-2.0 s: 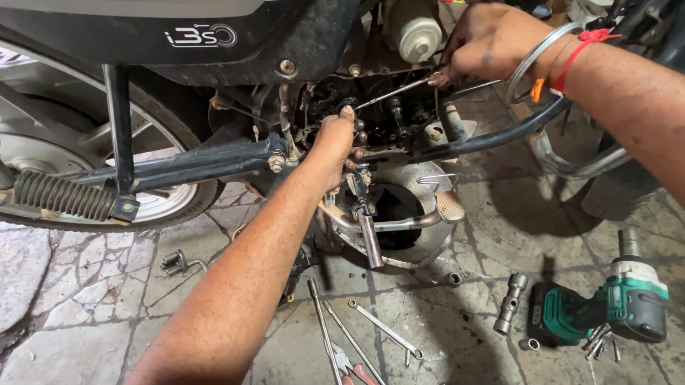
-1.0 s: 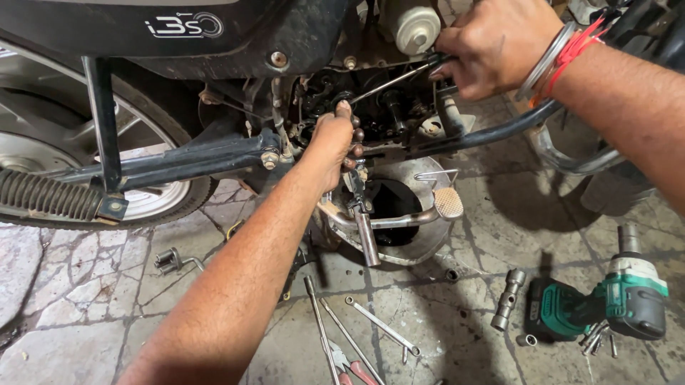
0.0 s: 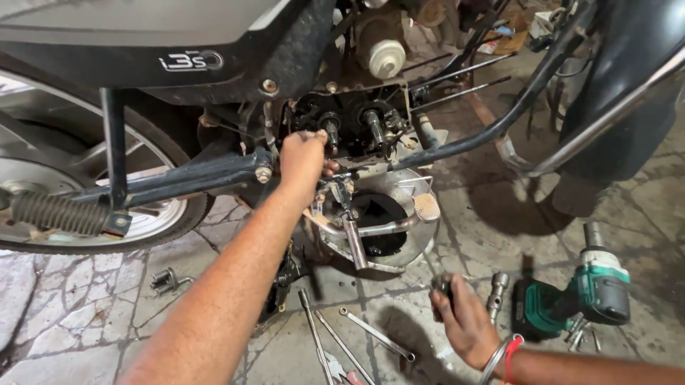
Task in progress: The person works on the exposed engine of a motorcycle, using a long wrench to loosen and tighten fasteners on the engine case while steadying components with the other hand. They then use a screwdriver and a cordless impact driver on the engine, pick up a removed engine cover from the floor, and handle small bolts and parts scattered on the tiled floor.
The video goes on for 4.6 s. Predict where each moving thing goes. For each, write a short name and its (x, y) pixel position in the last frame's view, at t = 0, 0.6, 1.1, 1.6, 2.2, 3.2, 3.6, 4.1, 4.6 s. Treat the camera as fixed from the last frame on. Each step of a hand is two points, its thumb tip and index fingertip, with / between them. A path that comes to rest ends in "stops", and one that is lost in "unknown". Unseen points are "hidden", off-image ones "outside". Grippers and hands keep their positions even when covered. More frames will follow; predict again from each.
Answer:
green-handled screwdriver: (442, 289) (396, 227) (368, 189) (363, 187) (434, 235) (339, 107) (361, 130) (362, 164) (325, 179)
left hand: (323, 130)/(326, 138) (321, 138)/(320, 136) (345, 151)/(324, 140) (347, 149)/(332, 156) (353, 151)/(335, 155) (306, 150)/(308, 125) (305, 149)/(307, 131) (329, 152)/(331, 161) (316, 169)/(312, 201)
right hand: (438, 289)/(440, 286) (424, 219)/(421, 203) (369, 199)/(379, 187) (362, 197)/(371, 190) (431, 237)/(435, 232) (350, 115)/(349, 94) (364, 139)/(370, 118) (365, 178)/(376, 162) (320, 202)/(305, 202)

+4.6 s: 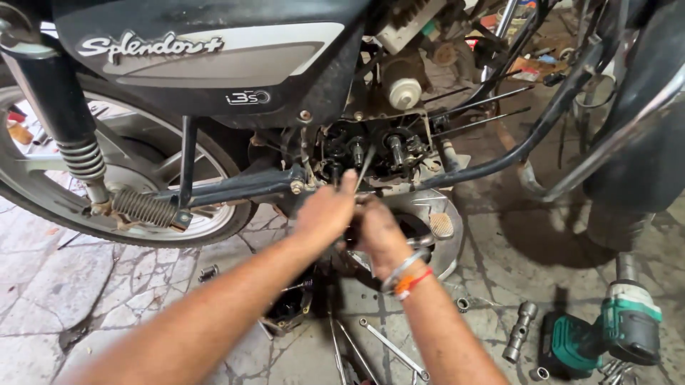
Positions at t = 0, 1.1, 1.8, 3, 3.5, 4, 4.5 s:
green-handled screwdriver: (359, 184) (303, 160) (299, 160) (299, 160) (300, 162) (306, 158) (298, 161)
left hand: (351, 174)/(346, 203) (300, 171)/(276, 166) (296, 172)/(273, 164) (296, 174)/(272, 165) (296, 173)/(275, 163) stops
right hand: (353, 203)/(340, 203) (371, 173)/(366, 182) (377, 178)/(374, 183) (376, 178)/(374, 183) (372, 171)/(369, 178) (375, 153)/(353, 166) (371, 156)/(355, 161)

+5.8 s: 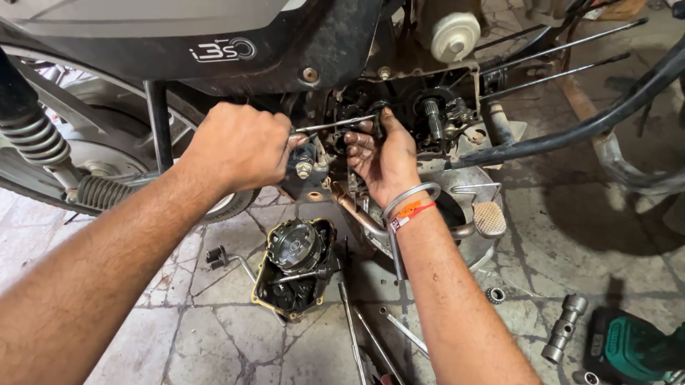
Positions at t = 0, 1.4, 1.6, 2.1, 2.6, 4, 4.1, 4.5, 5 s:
green-handled screwdriver: (296, 130) (295, 126) (295, 127) (295, 125) (316, 140) (439, 91) (439, 91) (444, 90) (457, 97)
left hand: (292, 146)/(264, 142) (292, 141)/(258, 136) (289, 143)/(258, 136) (292, 141)/(263, 134) (307, 155)/(284, 184) (365, 142)/(360, 120) (367, 145)/(363, 123) (372, 149)/(368, 126) (374, 150)/(369, 130)
right hand: (388, 112)/(365, 126) (395, 151)/(375, 167) (389, 167)/(378, 181) (391, 179)/(383, 191) (368, 200)/(360, 209) (464, 101)/(468, 78) (466, 100)/(470, 77) (476, 97)/(476, 75) (493, 112)/(485, 82)

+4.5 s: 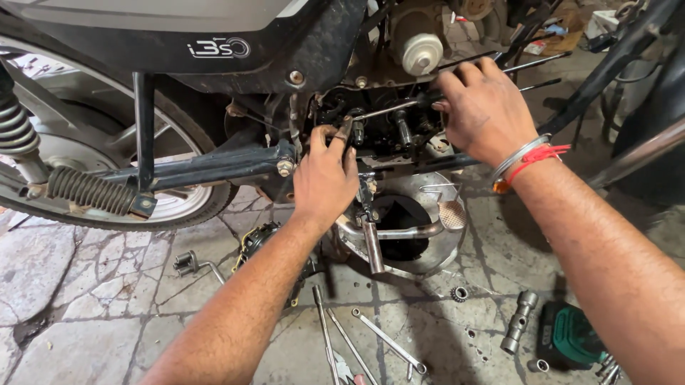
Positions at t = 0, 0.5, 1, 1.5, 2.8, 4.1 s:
green-handled screwdriver: (417, 103) (428, 110) (427, 125) (437, 118) (433, 124) (422, 374)
long T-handle socket wrench: (327, 339) (327, 339) (327, 339) (327, 339) (327, 339) (341, 352)
left hand: (352, 154)/(348, 134) (354, 156)/(349, 137) (355, 157)/(349, 132) (357, 129)/(353, 129) (355, 120)/(374, 131) (350, 123)/(367, 132)
right hand: (445, 110)/(445, 91) (460, 124)/(453, 97) (455, 152)/(451, 126) (451, 133)/(469, 118) (433, 135)/(451, 120) (351, 380)/(370, 370)

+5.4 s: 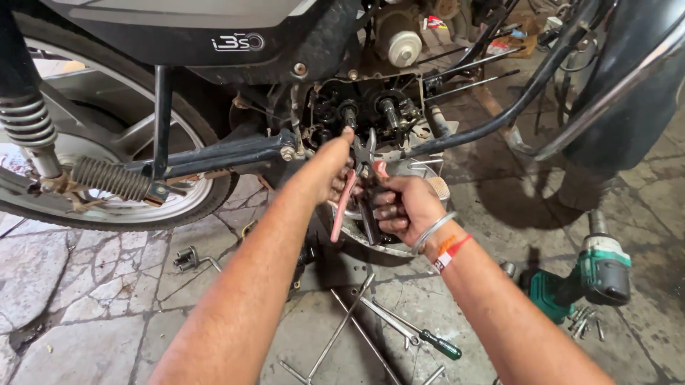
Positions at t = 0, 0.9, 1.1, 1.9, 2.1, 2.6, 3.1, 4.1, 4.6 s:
red-handled pliers: (362, 176) (349, 153) (348, 156) (349, 151) (348, 148) (359, 126) (352, 128) (353, 130) (358, 126)
left hand: (350, 133)/(357, 164) (371, 160)/(331, 166) (370, 164)/(333, 166) (369, 151)/(342, 170) (368, 139)/(345, 166) (365, 114)/(388, 129) (356, 110)/(393, 108) (354, 112)/(379, 119) (365, 99)/(386, 108)
right hand: (383, 182)/(384, 184) (364, 176)/(358, 181) (364, 178)/(357, 179) (370, 202)/(354, 163) (376, 191)/(356, 156) (396, 148)/(385, 141) (395, 130)/(396, 133) (394, 131)/(398, 130) (382, 132)/(406, 119)

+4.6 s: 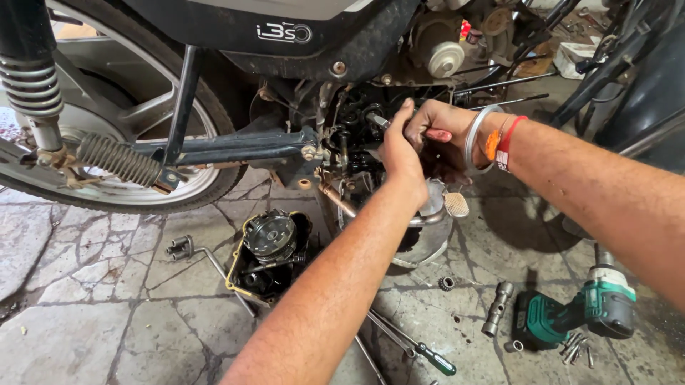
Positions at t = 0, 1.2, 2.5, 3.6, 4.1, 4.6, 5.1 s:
red-handled pliers: (405, 134) (392, 138) (388, 141) (402, 163) (393, 269) (325, 328) (320, 323)
left hand: (402, 105)/(420, 116) (389, 113)/(401, 115) (312, 94)/(268, 74) (315, 101)/(273, 80) (324, 128)/(305, 121) (368, 166)/(341, 115) (372, 153)/(349, 108)
right hand: (414, 141)/(442, 131) (393, 147)/(407, 141) (381, 150)/(398, 150) (414, 187)/(399, 179) (378, 276)/(395, 260) (324, 339)/(326, 315) (312, 348)/(320, 351)

